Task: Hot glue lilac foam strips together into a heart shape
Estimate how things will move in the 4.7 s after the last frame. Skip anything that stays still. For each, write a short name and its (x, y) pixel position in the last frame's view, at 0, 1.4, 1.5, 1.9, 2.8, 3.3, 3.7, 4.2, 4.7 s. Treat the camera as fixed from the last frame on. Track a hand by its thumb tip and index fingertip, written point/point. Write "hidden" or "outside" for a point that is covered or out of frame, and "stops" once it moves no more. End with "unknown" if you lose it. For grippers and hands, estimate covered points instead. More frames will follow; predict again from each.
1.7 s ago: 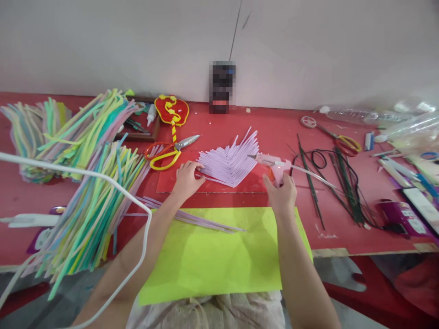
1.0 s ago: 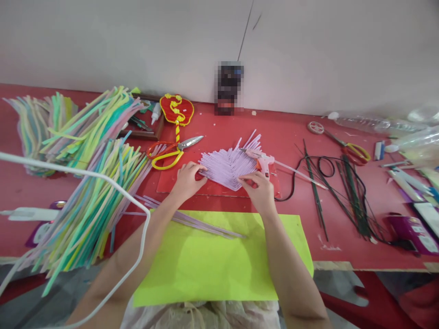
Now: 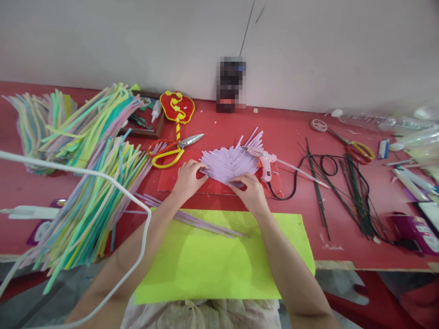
left hand: (205, 176)/(207, 170) (197, 172)/(205, 169) stops

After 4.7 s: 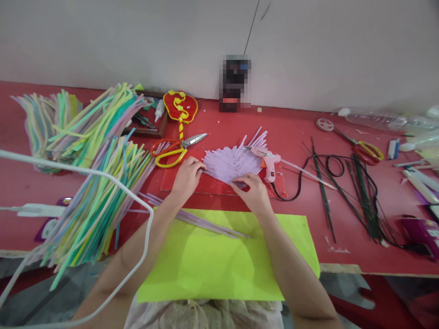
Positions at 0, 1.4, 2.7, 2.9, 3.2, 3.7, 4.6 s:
left hand: (200, 170)/(207, 170) (222, 203)/(222, 183) (222, 203)/(222, 184) (222, 202)/(222, 184) (221, 202)/(222, 184) (221, 202)/(222, 184) (221, 201)/(218, 182)
right hand: (233, 182)/(232, 184) (228, 206)/(233, 188) stops

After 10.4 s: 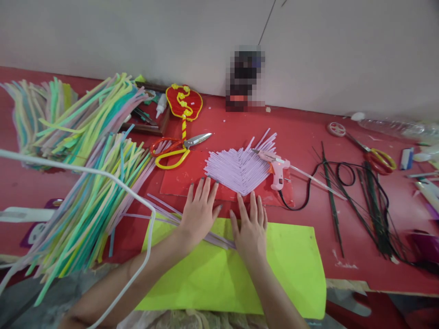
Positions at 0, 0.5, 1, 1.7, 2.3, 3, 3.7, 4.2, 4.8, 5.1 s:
pink hot glue gun: (278, 167) (278, 167) (278, 167) (278, 167) (278, 167) (278, 167) (278, 167) (279, 166) (296, 161) (311, 166)
left hand: (217, 204)/(216, 184) (217, 204)/(216, 184) (217, 204)/(216, 183) (215, 201)/(214, 184) (226, 197)/(228, 199) (227, 199)/(231, 197) (229, 196)/(234, 189) (227, 192)/(232, 178) stops
right hand: (234, 212)/(239, 195) (234, 212)/(239, 195) (233, 213)/(239, 195) (234, 213)/(239, 195) (243, 218)/(245, 228) (290, 178)/(293, 183) (290, 179)/(289, 178) (275, 180)/(278, 186) (291, 177)/(291, 185) (302, 179)/(303, 187)

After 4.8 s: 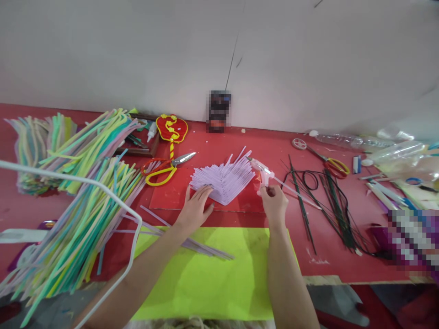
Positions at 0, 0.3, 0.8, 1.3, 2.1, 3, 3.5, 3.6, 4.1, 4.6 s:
pink hot glue gun: (264, 173) (277, 176) (273, 178) stops
left hand: (210, 203)/(215, 190) (210, 204)/(214, 190) (193, 196)/(199, 194) (193, 198)/(200, 193) (192, 195)/(198, 191) (189, 189)/(193, 185) (189, 190)/(194, 184) (190, 190)/(194, 184) (188, 189)/(193, 183) (190, 193)/(190, 177)
right hand: (263, 186)/(265, 193) (273, 187)/(275, 194) (266, 186)/(265, 189) (258, 189)/(258, 188) (245, 192)/(245, 188) (232, 186)/(228, 182) unknown

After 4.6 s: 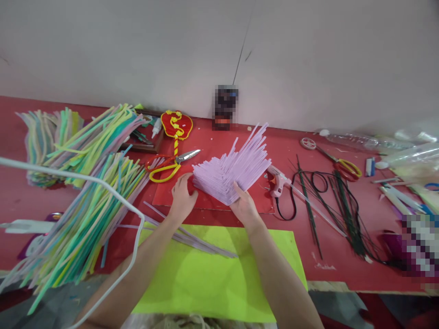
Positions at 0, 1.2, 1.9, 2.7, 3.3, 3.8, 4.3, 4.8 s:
lilac heart of glued strips: (229, 174) (229, 180) (227, 178) (225, 177) (222, 177) (221, 182) (225, 180) (225, 180)
left hand: (193, 191)/(193, 175) (204, 196)/(197, 174) (203, 195)/(195, 173) (196, 180)/(202, 180) (196, 180)/(198, 178) (198, 184)/(197, 178) (198, 183)/(197, 179) (195, 179)/(192, 170)
right hand: (233, 181)/(230, 176) (217, 198)/(219, 198) (223, 193)/(220, 199) (226, 189)/(221, 191) (222, 193)/(217, 192) (234, 190)/(231, 184) (237, 187)/(236, 181) (243, 180)/(241, 177)

